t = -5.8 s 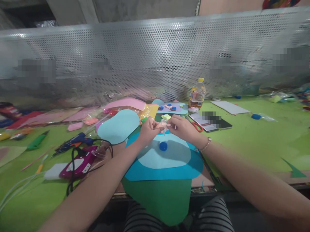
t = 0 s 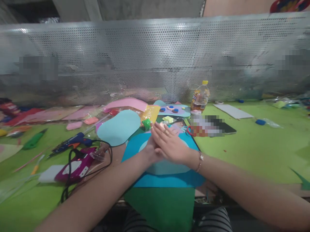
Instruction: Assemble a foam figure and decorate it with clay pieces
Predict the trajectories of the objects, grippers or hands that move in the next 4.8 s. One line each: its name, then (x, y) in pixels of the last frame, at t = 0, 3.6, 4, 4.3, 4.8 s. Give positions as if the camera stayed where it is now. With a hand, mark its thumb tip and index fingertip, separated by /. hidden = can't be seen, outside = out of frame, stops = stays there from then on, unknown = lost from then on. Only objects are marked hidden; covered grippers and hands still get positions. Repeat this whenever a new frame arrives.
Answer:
right hand: (153, 152)/(148, 130) (157, 144)/(153, 126) (164, 133)/(162, 117) (170, 126)/(167, 113) (152, 152)/(147, 130)

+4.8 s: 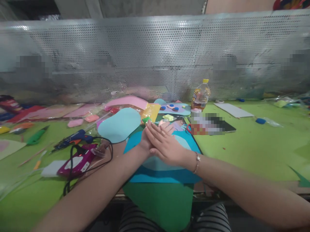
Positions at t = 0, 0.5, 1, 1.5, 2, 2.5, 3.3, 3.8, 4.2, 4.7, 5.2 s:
pale pink clay roll: hidden hidden hidden (159, 127) (167, 126) (164, 125) stops
right hand: (151, 148)/(147, 127) (151, 149)/(146, 127) (151, 148)/(147, 127) (158, 135)/(155, 120) (169, 122)/(169, 109) (155, 140)/(151, 122) (161, 132)/(161, 126) (168, 124)/(165, 123) (165, 128)/(164, 126) (165, 129)/(163, 125) (166, 128)/(164, 123)

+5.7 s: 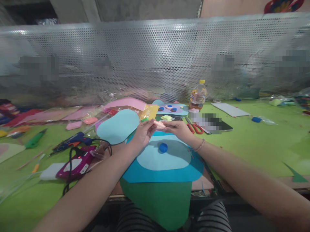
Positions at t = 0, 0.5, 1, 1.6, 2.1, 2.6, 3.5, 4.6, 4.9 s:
pale pink clay roll: (159, 124) (160, 126) (158, 126) (148, 126) hidden hidden (152, 126) (153, 126) (157, 128)
left hand: (154, 120)/(153, 122) (158, 121)/(158, 122) (160, 123)/(157, 125) (150, 121)/(152, 123) (153, 117)/(153, 126) (153, 118)/(153, 128) (153, 118)/(155, 127) (155, 119)/(158, 125) (165, 135)/(164, 135)
right hand: (163, 130)/(160, 123) (162, 133)/(158, 124) (162, 133)/(157, 126) (162, 133)/(156, 127) (162, 131)/(156, 128) (169, 128)/(165, 125) (168, 129)/(164, 130) (169, 129)/(164, 129) (164, 129)/(160, 129)

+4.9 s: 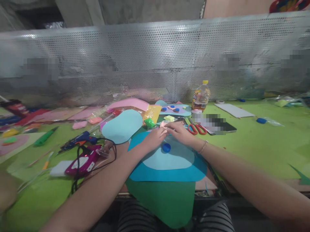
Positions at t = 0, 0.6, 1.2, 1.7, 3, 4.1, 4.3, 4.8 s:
pale pink clay roll: (160, 128) (166, 132) (165, 135) stops
light blue foam oval: (122, 126) (122, 126) (118, 124) (106, 94) (133, 112) stops
black clay packet: (181, 120) (181, 120) (181, 120) (181, 120) (177, 119) (166, 132) (167, 134) (164, 127)
left hand: (169, 134)/(168, 135) (165, 133)/(163, 131) (147, 127)/(138, 126) (125, 115)/(120, 102) (142, 125)/(141, 119) (168, 140)/(169, 123) (170, 145)/(171, 128) (166, 133)/(164, 124)
right hand: (167, 129)/(164, 129) (168, 131)/(167, 132) (170, 131)/(169, 132) (169, 131)/(169, 133) (178, 121)/(176, 119) (167, 136)/(165, 129) (167, 138)/(168, 132) (173, 127)/(172, 127)

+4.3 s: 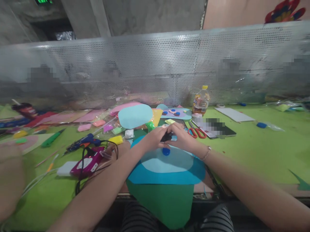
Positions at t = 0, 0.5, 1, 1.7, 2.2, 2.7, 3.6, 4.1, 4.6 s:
black clay packet: (167, 137) (164, 130) (164, 130) (164, 131) (166, 134) (166, 135) (165, 135) (166, 136) (162, 132)
left hand: (170, 148)/(171, 131) (166, 136)/(164, 127) (166, 135)/(164, 128) (165, 134)/(165, 132) (169, 138)/(169, 134) (170, 139)/(169, 137) (169, 137)/(169, 135) (170, 139)/(170, 137) (166, 132)/(165, 133)
right hand: (167, 141)/(169, 135) (173, 130)/(172, 130) (172, 130)/(170, 129) (170, 133)/(168, 130) (171, 134)/(172, 137) (169, 136)/(168, 138) (173, 132)/(173, 136) (170, 137)/(171, 140) (174, 125)/(175, 129)

